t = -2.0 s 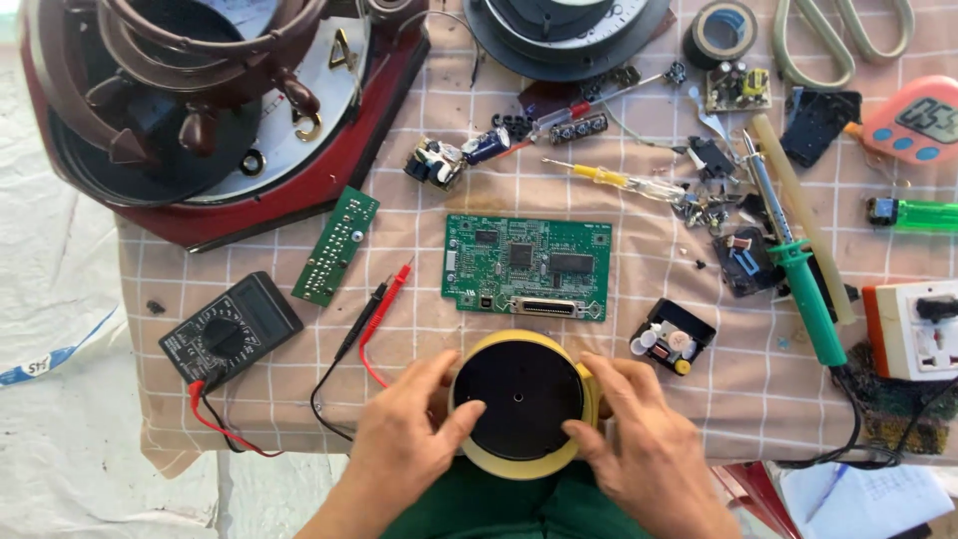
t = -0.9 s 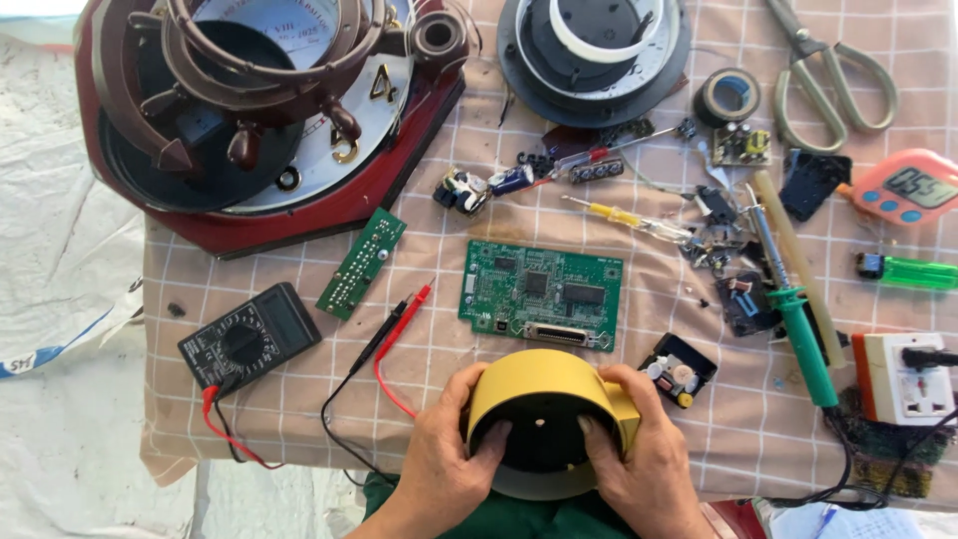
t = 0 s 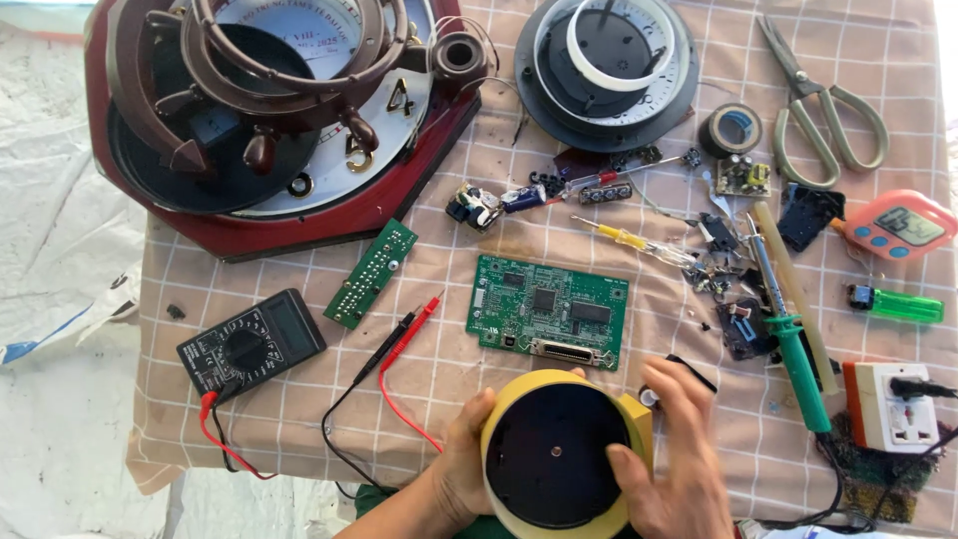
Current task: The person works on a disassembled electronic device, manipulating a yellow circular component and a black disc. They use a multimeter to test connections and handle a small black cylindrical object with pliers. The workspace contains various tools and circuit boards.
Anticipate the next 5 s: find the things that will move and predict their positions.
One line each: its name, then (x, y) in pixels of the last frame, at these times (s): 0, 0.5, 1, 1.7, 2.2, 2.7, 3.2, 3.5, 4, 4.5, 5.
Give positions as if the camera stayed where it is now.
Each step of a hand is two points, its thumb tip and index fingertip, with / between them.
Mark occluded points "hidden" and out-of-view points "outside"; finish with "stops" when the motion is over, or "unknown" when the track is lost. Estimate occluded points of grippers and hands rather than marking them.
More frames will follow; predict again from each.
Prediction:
yellow round plastic housing: (563, 454) (567, 433) (566, 440) (557, 439) (551, 438) (544, 441) (541, 442) (550, 439) (545, 448) (524, 441) (526, 433)
black plastic disc: (555, 451) (576, 423) (576, 435) (553, 427) (538, 437) (539, 431) (532, 430) (541, 423) (533, 432) (517, 428) (517, 422)
left hand: (488, 395)/(575, 379) (498, 407)/(569, 382) (492, 404)/(559, 393) (485, 409)/(550, 388) (481, 408)/(542, 390) (472, 394)/(535, 383) (464, 395)/(526, 391) (464, 400)/(532, 398) (470, 384)/(519, 398) (486, 420)/(484, 361) (494, 407)/(483, 357)
right hand: (617, 447)/(647, 377) (528, 470)/(541, 477) (519, 487)/(522, 480) (535, 468)/(533, 407) (551, 448)/(555, 389) (545, 471)/(549, 433) (550, 494)/(529, 472) (522, 516)/(498, 465) (623, 476)/(627, 386) (573, 479)/(596, 394) (576, 481)/(601, 408)

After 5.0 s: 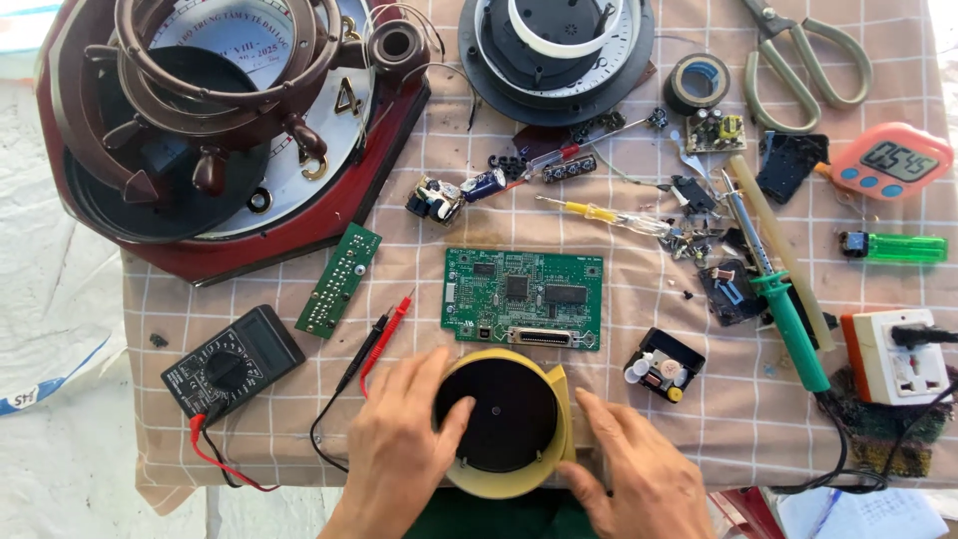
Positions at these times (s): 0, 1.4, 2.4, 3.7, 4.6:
black plastic disc: (497, 412) (479, 400) (496, 410) stops
black multimeter lead wire: (319, 451) (319, 451) (356, 465) (74, 427) (352, 427)
left hand: (467, 400)/(449, 351) (513, 430)/(526, 415) (285, 531)/(282, 522) outside (244, 416)/(242, 406)
right hand: (561, 464)/(581, 389) (548, 479)/(549, 412) (556, 469)/(562, 411) (548, 464)/(561, 406) (552, 459)/(557, 412)

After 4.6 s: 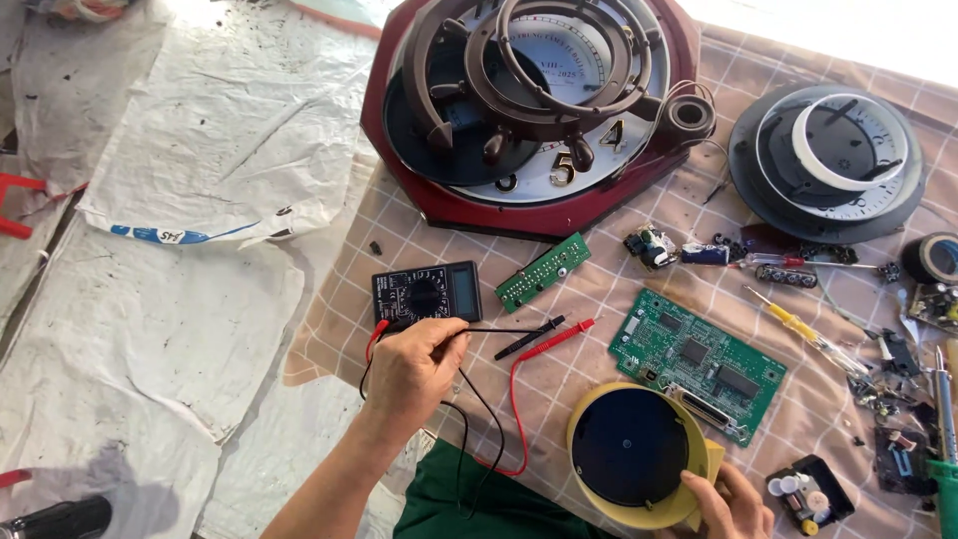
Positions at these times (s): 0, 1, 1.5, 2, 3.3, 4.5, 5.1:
black multimeter probe: (530, 337) (526, 338) (548, 363) (691, 533) outside outside outside
black multimeter lead wire: (476, 392) (524, 428) (397, 405) (445, 417) (458, 434) (448, 430) (448, 432)
left hand: (461, 336)/(465, 327) (505, 359)/(495, 346) (509, 392)/(508, 397) outside outside outside outside
right hand: (658, 515)/(685, 475) (689, 531)/(719, 482) (655, 491)/(647, 451) (734, 501)/(714, 509) outside outside outside

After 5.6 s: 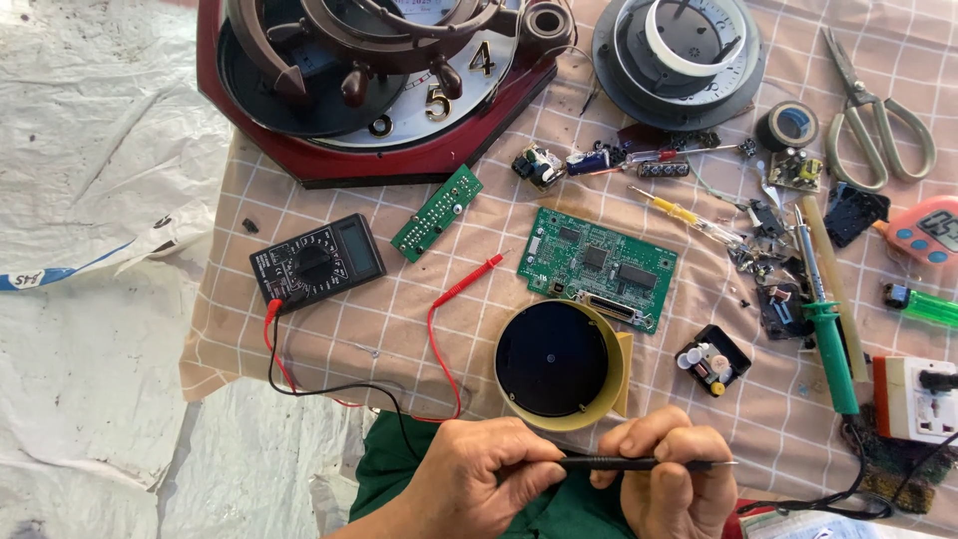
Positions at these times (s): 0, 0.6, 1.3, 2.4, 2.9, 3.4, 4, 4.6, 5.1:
black multimeter probe: (641, 464) (631, 441) (636, 426) (606, 434) (592, 445) (617, 426) (552, 448) (359, 287) (207, 166)
black multimeter lead wire: (359, 385) (362, 387) (376, 384) (357, 385) (370, 381) (369, 385) (327, 396) (388, 407) (338, 318)
left hand: (565, 476)/(566, 463) (555, 482)/(558, 418) (550, 452)/(555, 440) (523, 459)/(525, 445) (535, 464)/(541, 447) (526, 458)/(536, 444) (520, 474)/(529, 444) (360, 321)/(374, 325) (222, 216)/(248, 191)
right hand: (677, 468)/(660, 459) (673, 446)/(654, 436) (679, 425)/(658, 412) (643, 435)/(627, 423) (626, 457)/(606, 442) (631, 429)/(620, 413) (550, 450)/(547, 437) (621, 393)/(614, 375) (658, 363)/(648, 353)

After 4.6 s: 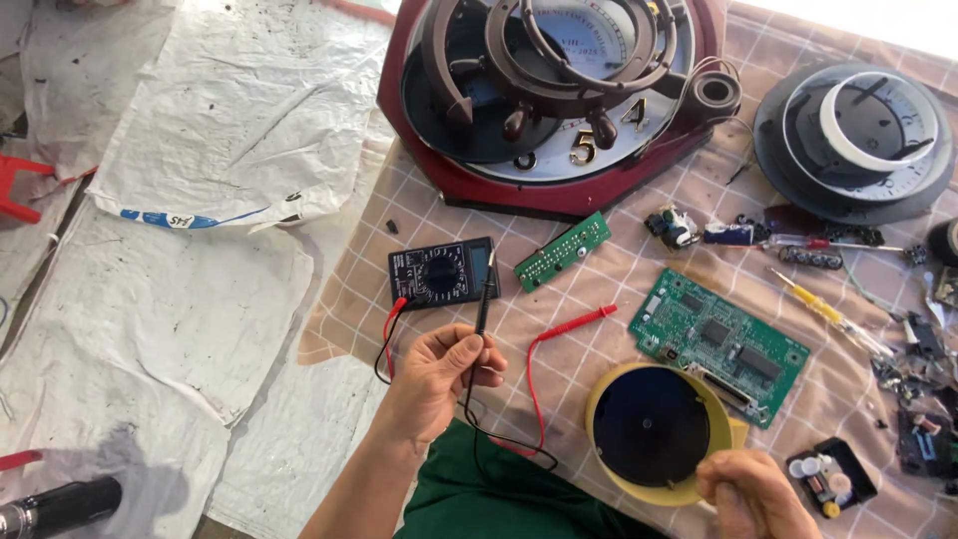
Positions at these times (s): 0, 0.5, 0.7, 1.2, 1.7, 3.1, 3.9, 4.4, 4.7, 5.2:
black multimeter probe: (484, 310) (416, 193) (504, 244) (520, 338) (532, 346) (664, 426) (706, 459) (703, 460) (699, 462) (693, 459)
black multimeter lead wire: (486, 430) (489, 346) (547, 373) (522, 423) (523, 430) (416, 395) (494, 384) stops
left hand: (478, 342)/(488, 348) (419, 237)/(438, 217) (505, 274)/(517, 261) (507, 355)/(502, 344) (509, 355)/(504, 362) (551, 356)/(550, 344) (662, 434)/(673, 435) (669, 437)/(678, 434) (663, 447)/(673, 442) (671, 435)/(676, 440)
right hand: (722, 485)/(717, 463) (772, 466)/(760, 451) (679, 462)/(659, 443) (638, 453)/(620, 459) (612, 465)/(594, 466) (674, 439)/(650, 416) (742, 464)/(722, 439) (739, 466)/(718, 440) (735, 468)/(714, 442) (728, 471)/(708, 442)

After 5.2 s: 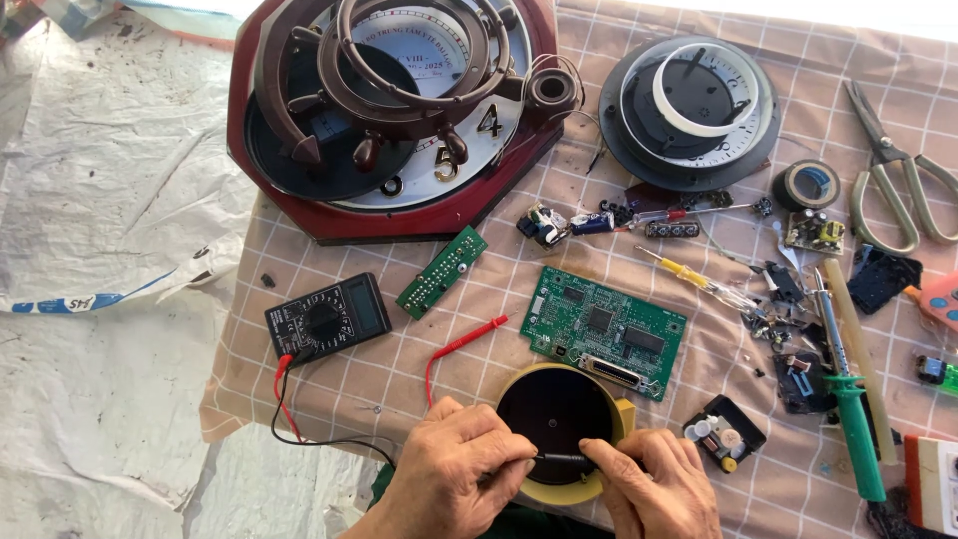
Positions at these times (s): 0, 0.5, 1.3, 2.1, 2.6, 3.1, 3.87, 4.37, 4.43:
black multimeter probe: (573, 460) (565, 470) (558, 482) (613, 468) (650, 459) (497, 371) (481, 315) (489, 278) (496, 277)
black multimeter lead wire: (344, 440) (340, 440) (342, 445) (429, 444) (439, 443) (374, 440) (300, 437) (319, 434) (326, 432)
left hand: (532, 450)/(535, 454) (540, 472)/(540, 460) (551, 474)/(549, 471) (564, 480)/(573, 442) (618, 485)/(622, 518) (482, 383)/(508, 396) (476, 324)/(493, 328) (476, 311)/(477, 298) (484, 313)/(482, 301)
right hand: (605, 464)/(585, 439) (594, 471)/(576, 447) (575, 482)/(557, 465) (654, 494)/(639, 488) (600, 526)/(601, 474) (601, 481)/(618, 434) (594, 296)/(578, 274) (650, 319)/(629, 295) (682, 327)/(659, 311)

